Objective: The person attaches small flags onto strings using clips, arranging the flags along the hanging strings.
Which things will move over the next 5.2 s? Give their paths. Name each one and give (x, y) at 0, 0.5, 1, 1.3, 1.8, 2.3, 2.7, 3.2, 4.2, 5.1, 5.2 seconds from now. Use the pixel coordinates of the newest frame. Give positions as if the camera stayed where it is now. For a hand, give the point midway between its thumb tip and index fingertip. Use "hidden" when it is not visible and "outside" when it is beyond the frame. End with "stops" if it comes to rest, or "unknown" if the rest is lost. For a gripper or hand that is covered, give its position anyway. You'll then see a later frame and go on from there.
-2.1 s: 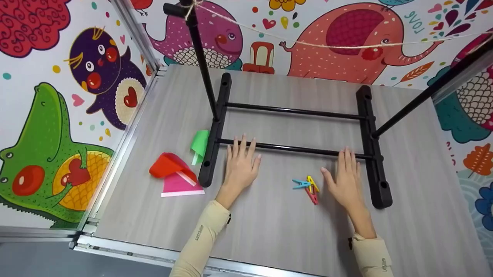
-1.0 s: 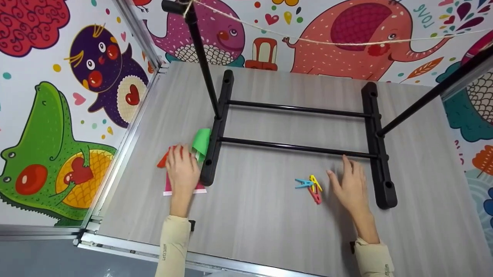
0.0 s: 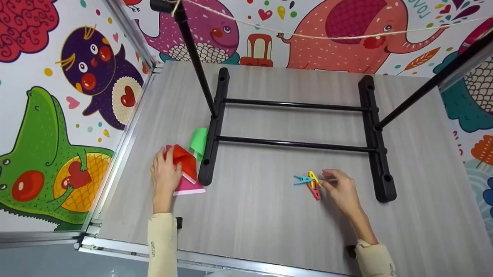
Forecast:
red triangular flag: (184, 160) (184, 160) (185, 161) (185, 161) (182, 163) (179, 163) (169, 158) (173, 149) (205, 145) (229, 149) (229, 148)
yellow clothespin: (313, 179) (313, 179) (313, 178) (314, 177) (313, 177) (314, 178) (319, 172) (320, 170) (323, 168) (326, 167) (328, 167)
pink triangular flag: (187, 185) (187, 185) (187, 185) (187, 185) (187, 185) (187, 185) (187, 185) (181, 183) (176, 189) (179, 192) (183, 210)
left hand: (175, 159) (174, 157) (176, 157) (176, 158) (170, 159) (165, 157) (161, 153) (160, 147) (193, 139) (215, 139) (218, 139)
right hand: (321, 180) (318, 184) (313, 184) (313, 184) (315, 186) (317, 185) (322, 180) (325, 177) (328, 176) stops

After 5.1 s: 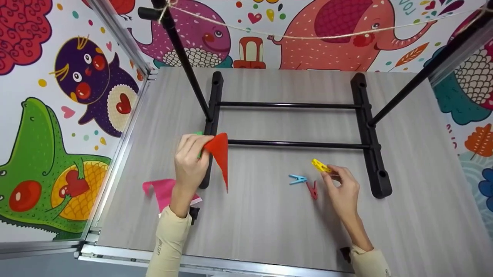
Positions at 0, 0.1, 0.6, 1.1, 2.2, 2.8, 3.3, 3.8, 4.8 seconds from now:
red triangular flag: (220, 151) (219, 150) (227, 149) (226, 148) (243, 148) (240, 158) (247, 157) (249, 147) (248, 134)
yellow clothespin: (320, 165) (322, 165) (326, 162) (327, 162) (329, 163) (334, 160) (336, 159) (334, 160) (339, 161)
pink triangular flag: (164, 192) (173, 210) stops
left hand: (209, 142) (211, 142) (215, 143) (213, 147) (233, 140) (228, 138) (233, 140) (237, 146) (250, 145)
right hand: (325, 173) (326, 172) (331, 169) (332, 169) (334, 170) (339, 166) (338, 167) (336, 168) (343, 168)

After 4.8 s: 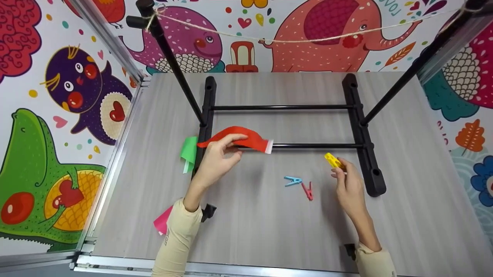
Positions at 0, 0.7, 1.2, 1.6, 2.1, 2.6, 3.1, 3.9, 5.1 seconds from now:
red triangular flag: (240, 138) (240, 136) (244, 140) (249, 140) (259, 128) (267, 131) (274, 125) (290, 124) (311, 114)
yellow clothespin: (333, 161) (332, 162) (334, 160) (336, 159) (347, 152) (355, 146) (361, 142) (371, 126) (385, 110)
left hand: (244, 149) (232, 139) (236, 139) (240, 134) (246, 132) (263, 126) (270, 121) (282, 119) (308, 104)
right hand: (337, 168) (336, 170) (339, 167) (341, 168) (353, 162) (362, 156) (370, 151) (381, 136) (397, 117)

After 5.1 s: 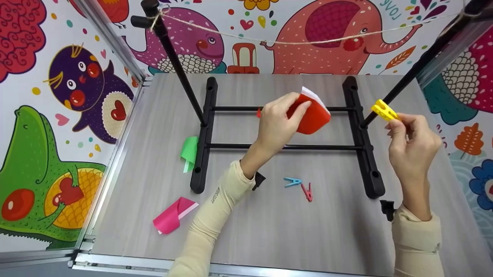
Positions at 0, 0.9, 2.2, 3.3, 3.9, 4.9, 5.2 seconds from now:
red triangular flag: (312, 115) (325, 97) (352, 74) (357, 64) (359, 57) stops
yellow clothespin: (385, 112) (387, 100) (409, 69) (408, 38) (407, 30) (401, 26) (399, 29)
left hand: (309, 105) (315, 91) (335, 65) (341, 58) (343, 54) (342, 50) (342, 50)
right hand: (397, 119) (399, 107) (423, 76) (427, 40) (431, 25) (418, 17) (417, 19)

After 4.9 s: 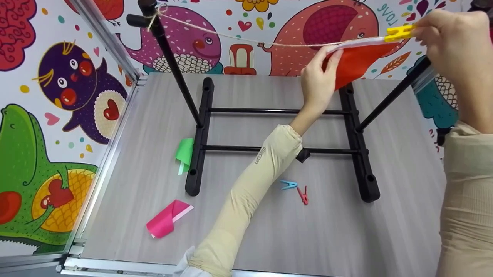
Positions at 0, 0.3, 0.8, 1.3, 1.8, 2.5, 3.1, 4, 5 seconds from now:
red triangular flag: (358, 59) (359, 60) (358, 61) (358, 62) (365, 61) (365, 59) (366, 58) (360, 56) (369, 53)
yellow clothespin: (400, 33) (398, 36) (397, 40) (395, 43) (406, 30) (403, 31) (400, 34) (398, 43) (397, 52)
left hand: (341, 55) (342, 55) (341, 54) (343, 55) (350, 54) (347, 53) (350, 50) (345, 53) (311, 68)
right hand: (417, 25) (416, 27) (418, 33) (412, 37) (430, 22) (424, 24) (416, 29) (414, 30) (396, 84)

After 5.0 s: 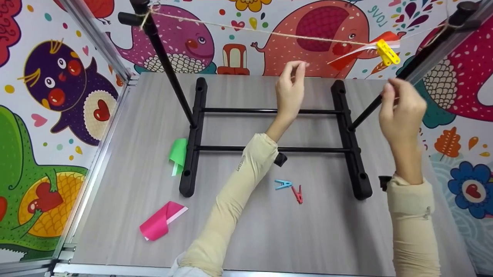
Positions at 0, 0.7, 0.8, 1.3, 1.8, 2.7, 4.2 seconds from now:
left hand: (305, 68) (275, 96) (272, 100) (263, 125) (255, 147) (164, 150) (171, 195)
right hand: (388, 84) (343, 121) (339, 125) (327, 142) (314, 154) (311, 162) (301, 183)

